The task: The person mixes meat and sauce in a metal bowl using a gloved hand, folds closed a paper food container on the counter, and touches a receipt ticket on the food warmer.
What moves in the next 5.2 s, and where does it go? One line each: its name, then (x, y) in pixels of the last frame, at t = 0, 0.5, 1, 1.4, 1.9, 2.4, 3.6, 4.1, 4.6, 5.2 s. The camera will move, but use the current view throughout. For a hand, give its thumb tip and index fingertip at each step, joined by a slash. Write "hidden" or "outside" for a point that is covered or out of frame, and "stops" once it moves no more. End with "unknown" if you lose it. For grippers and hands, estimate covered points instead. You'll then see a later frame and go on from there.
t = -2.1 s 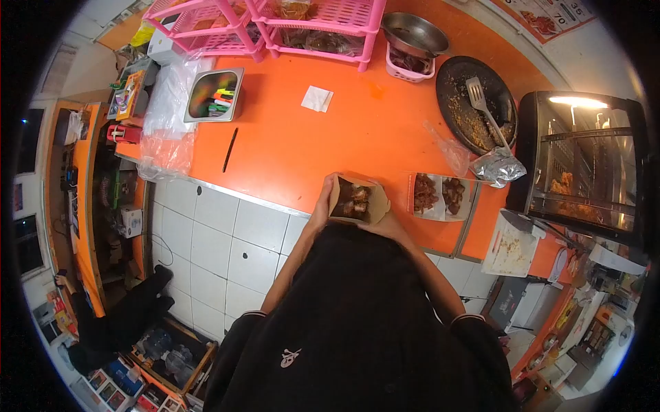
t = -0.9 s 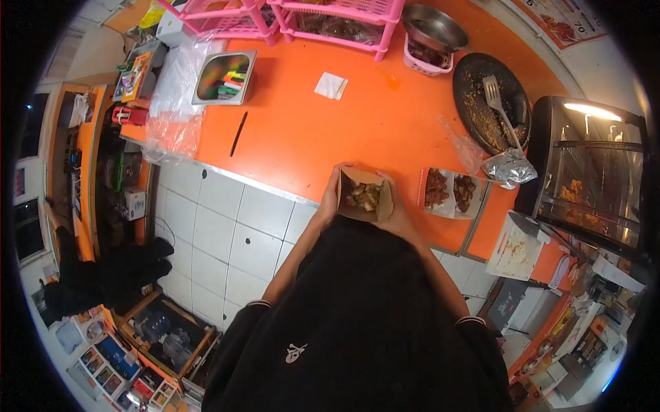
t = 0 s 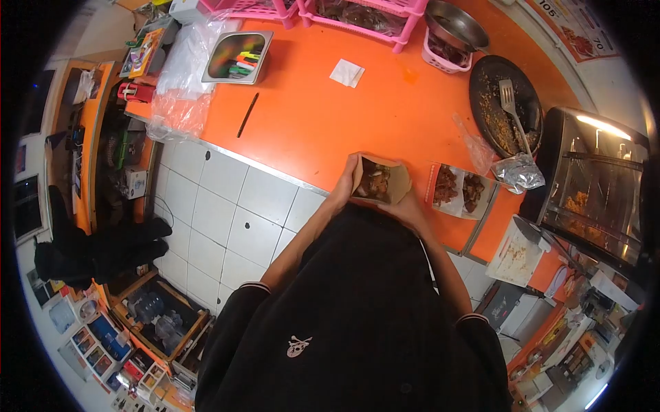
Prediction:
brown paper food container: (378, 181) (376, 182) (378, 160) (378, 157) (378, 162) (379, 164) (383, 183) (387, 187) stops
left hand: (350, 155)/(368, 159) (345, 150)/(366, 155) (342, 153)/(356, 150) (346, 150)/(355, 147) (370, 163)/(361, 141) (372, 168)/(368, 143) (376, 199)/(382, 181) (388, 193)/(405, 169) (384, 189)/(396, 171) (383, 194)/(386, 177)
right hand: (373, 205)/(386, 166) (373, 205)/(388, 162) (387, 178)/(400, 156) (405, 166)/(403, 157) (398, 164)/(399, 152) (388, 166)/(400, 155) (388, 190)/(393, 182) (392, 199)/(397, 192) (386, 196)/(394, 191) (391, 194)/(396, 191)

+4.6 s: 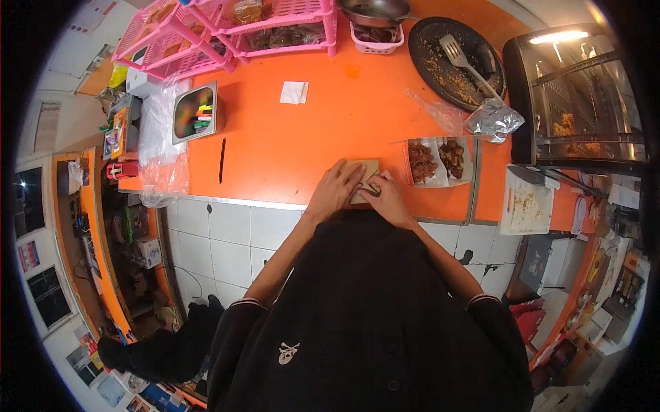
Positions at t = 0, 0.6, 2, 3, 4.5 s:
left hand: (358, 186)/(362, 165) (357, 191)/(355, 174) (356, 186)/(353, 182) (358, 186)/(356, 183) (360, 185)/(360, 180)
right hand: (362, 191)/(369, 185) (366, 188)/(372, 183) (363, 187)/(366, 183) (364, 182)/(368, 173) (362, 179)/(368, 167)

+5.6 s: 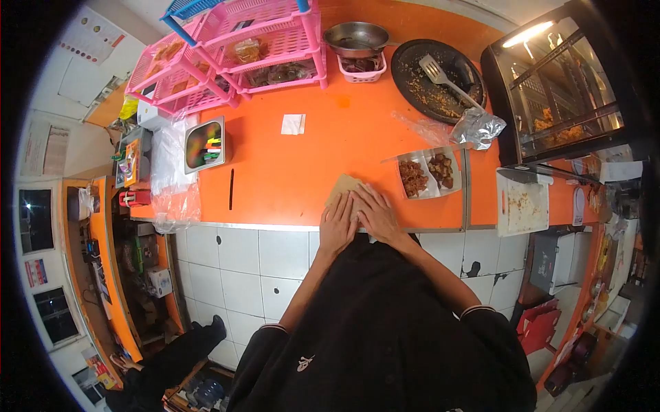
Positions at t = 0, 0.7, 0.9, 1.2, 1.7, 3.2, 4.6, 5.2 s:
left hand: (356, 216)/(351, 196) (359, 225)/(347, 200) (349, 220)/(327, 205) (348, 213)/(339, 202) (345, 207)/(342, 203) (346, 217)/(320, 177) (319, 202)/(324, 194) (331, 191)/(340, 189)
right hand: (360, 213)/(358, 192) (362, 213)/(366, 190) (361, 210)/(359, 193) (351, 205)/(347, 198) (348, 205)/(347, 201) (340, 218)/(343, 178) (363, 187)/(368, 177) (361, 198)/(363, 185)

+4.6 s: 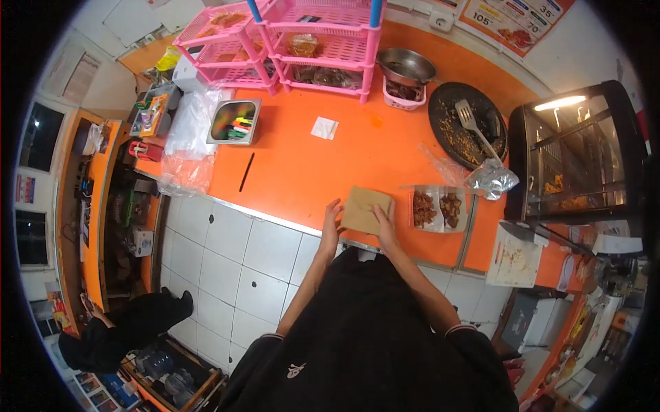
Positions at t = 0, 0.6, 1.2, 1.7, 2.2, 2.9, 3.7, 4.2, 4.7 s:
brown paper food container: (367, 210) (365, 223) (375, 220) (379, 214) (373, 213) (370, 175) (376, 172) stops
left hand: (335, 208)/(339, 201) (348, 201)/(354, 202) (338, 199)/(350, 196) (338, 207)/(339, 204) (359, 210)/(358, 213) (367, 194)/(354, 184) (418, 293)/(417, 279) (437, 324)/(436, 311) (451, 333)/(450, 320)
right hand: (378, 206)/(384, 197) (374, 215)/(378, 203) (388, 215)/(395, 205) (390, 213)/(391, 205) (383, 208)/(387, 201) (413, 293)/(405, 289) (619, 277)/(622, 275) unknown

